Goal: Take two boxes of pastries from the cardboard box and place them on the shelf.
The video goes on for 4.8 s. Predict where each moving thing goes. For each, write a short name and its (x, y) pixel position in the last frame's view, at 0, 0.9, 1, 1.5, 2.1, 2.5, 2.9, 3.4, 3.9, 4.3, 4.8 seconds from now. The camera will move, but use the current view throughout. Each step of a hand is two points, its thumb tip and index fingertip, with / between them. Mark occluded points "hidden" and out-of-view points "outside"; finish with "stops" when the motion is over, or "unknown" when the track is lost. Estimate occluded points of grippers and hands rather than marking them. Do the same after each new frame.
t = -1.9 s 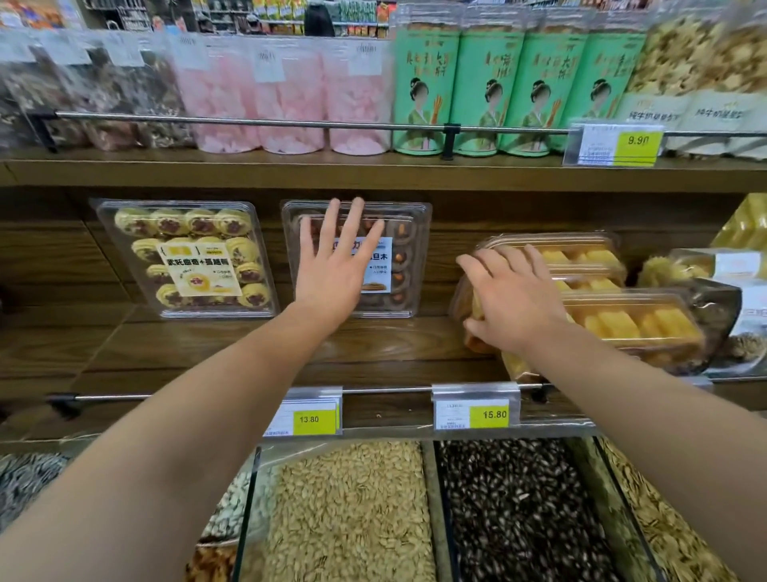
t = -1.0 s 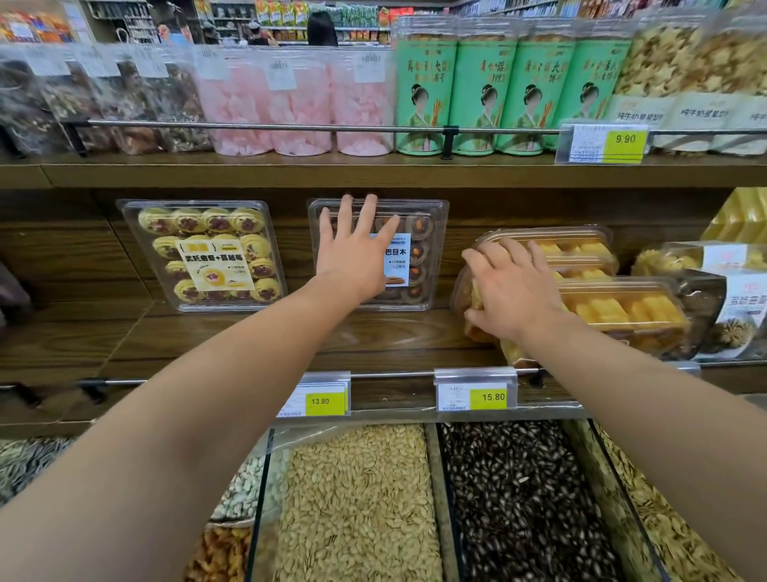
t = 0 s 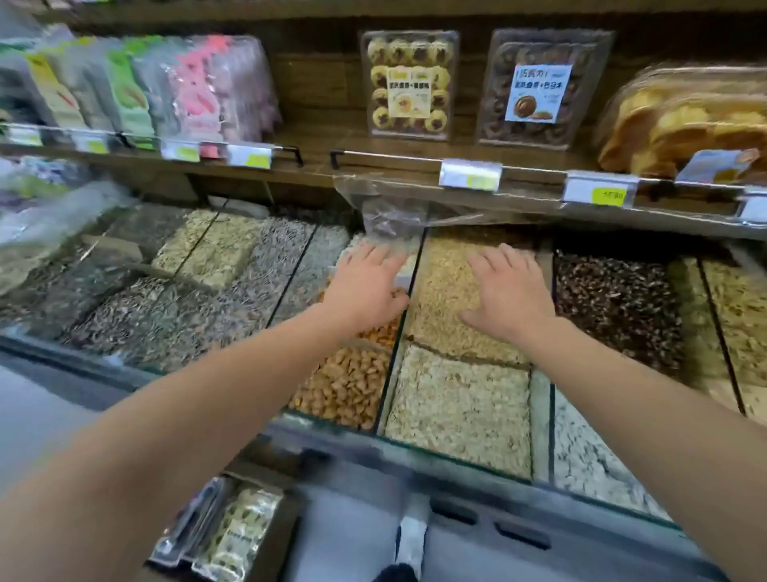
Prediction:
clear box of chocolate cookies with blue label: (189, 522) (189, 522) (189, 522) (189, 522) (197, 512) (200, 524) (187, 527) (236, 548) (248, 535) (246, 540) (218, 541)
clear box of chocolate cookies with blue label: hidden hidden hidden hidden (93, 540) (93, 540) (93, 540) (133, 523) (160, 527) (151, 530) (90, 536)
left hand: (406, 295)/(403, 250) outside outside outside/(19, 527) (118, 515)/(130, 494) (123, 509)/(126, 502) (117, 511)/(119, 506) (155, 516)/(169, 496) (168, 521)/(189, 485) (164, 515)/(179, 501) (101, 522)/(128, 504)
right hand: (454, 311)/(467, 251) outside/(59, 565) outside/(47, 568) (81, 554)/(114, 502) (137, 533)/(165, 500) (147, 530)/(172, 494) (147, 519)/(173, 484) (182, 548)/(196, 539) (203, 541)/(220, 533) (196, 547)/(215, 538) (151, 564)/(170, 550)

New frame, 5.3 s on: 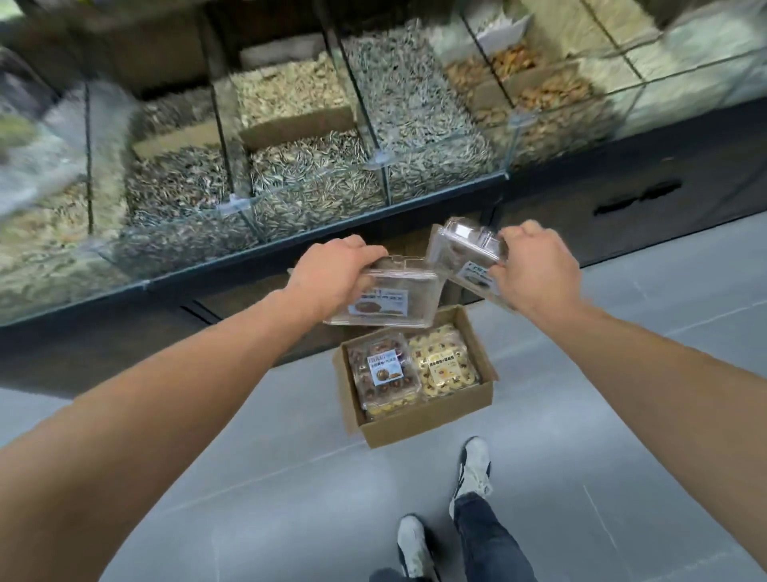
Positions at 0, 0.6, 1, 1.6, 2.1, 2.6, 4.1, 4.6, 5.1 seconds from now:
clear box of chocolate cookies with blue label: (470, 262) (676, 151) outside outside outside outside outside outside outside
clear box of chocolate cookies with blue label: (378, 294) (402, 191) (543, 87) outside outside outside outside outside outside
left hand: (372, 278)/(385, 253) (391, 112)/(416, 72) outside outside outside outside outside outside outside
right hand: (493, 267)/(503, 243) (728, 98)/outside outside outside outside outside outside outside outside

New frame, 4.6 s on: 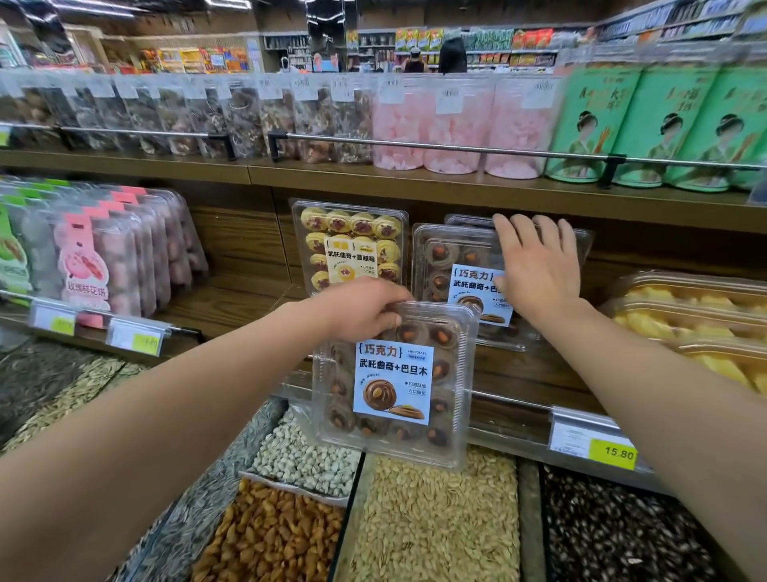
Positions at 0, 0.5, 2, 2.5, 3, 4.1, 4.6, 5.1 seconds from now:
clear box of chocolate cookies with blue label: (475, 283) (401, 299) stops
clear box of chocolate cookies with blue label: (393, 382) (444, 278) (509, 296) stops
left hand: (400, 318)/(406, 317) (451, 224)/(467, 196) outside/(281, 521) outside unknown
right hand: (502, 279)/(504, 221) (577, 307)/(607, 222) outside/(369, 549) outside unknown

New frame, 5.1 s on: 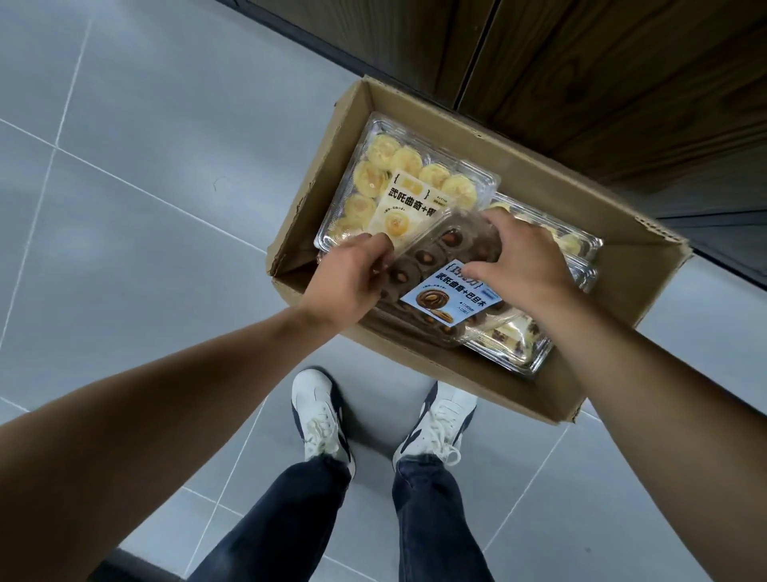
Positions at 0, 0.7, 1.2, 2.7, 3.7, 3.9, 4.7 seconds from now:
clear box of chocolate cookies with blue label: (443, 278) (514, 304) (516, 311) hidden hidden hidden hidden
clear box of plain yellow cookies: (405, 198) (425, 220) (418, 241) hidden hidden hidden hidden
left hand: (372, 276)/(383, 267) (417, 253)/(436, 190) (417, 224)/(423, 170) unknown
right hand: (460, 267)/(476, 209) (519, 264)/(532, 228) (516, 272)/(535, 242) unknown

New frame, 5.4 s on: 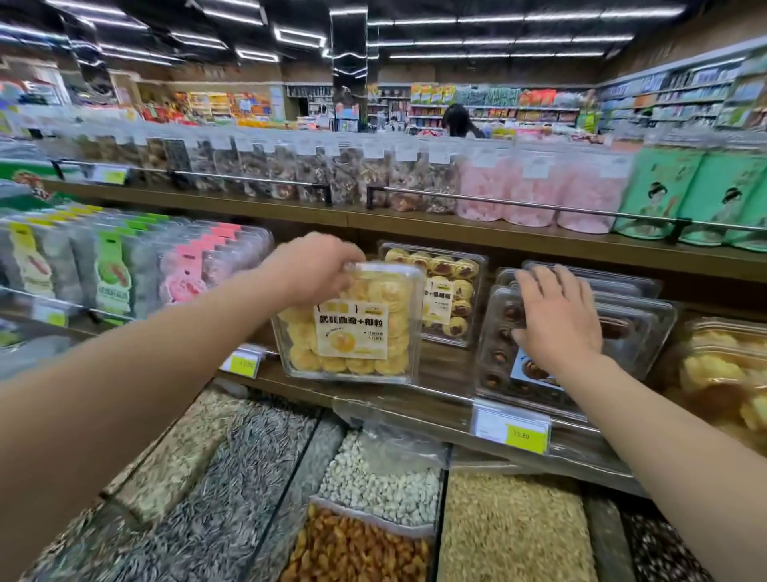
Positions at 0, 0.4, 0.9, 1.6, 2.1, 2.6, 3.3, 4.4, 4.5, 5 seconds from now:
clear box of plain yellow cookies: (351, 323) (320, 272) (328, 284) (318, 274) stops
left hand: (350, 278)/(363, 259) (300, 236)/(315, 221) (299, 259)/(308, 237) (317, 290)/(320, 253) (253, 415)/(261, 359) outside outside outside outside outside
right hand: (513, 328)/(523, 272) (418, 321)/(424, 266) (384, 326)/(388, 284) (367, 329)/(378, 288) (304, 452)/(328, 381) outside outside outside outside outside

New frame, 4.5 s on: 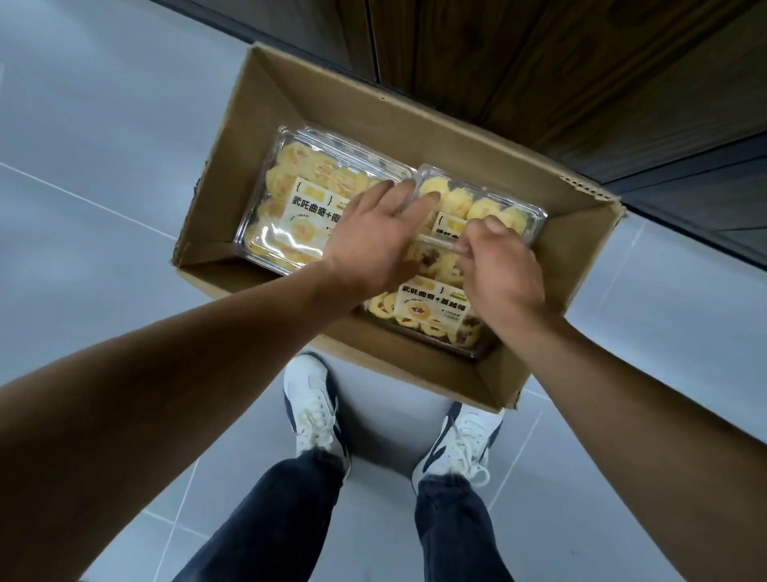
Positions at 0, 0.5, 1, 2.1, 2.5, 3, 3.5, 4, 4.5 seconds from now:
clear box of yellow cranberry cookies: (429, 294) (351, 213) (337, 215) (117, 269) hidden hidden hidden hidden hidden
clear box of plain yellow cookies: (473, 211) (473, 211) (452, 260) (531, 507) hidden hidden hidden hidden hidden
left hand: (416, 261)/(427, 197) (298, 167)/(306, 178) (278, 179)/(265, 192) outside unknown
right hand: (470, 257)/(465, 245) (451, 246)/(480, 179) (447, 284)/(454, 222) (526, 328)/(571, 270) unknown

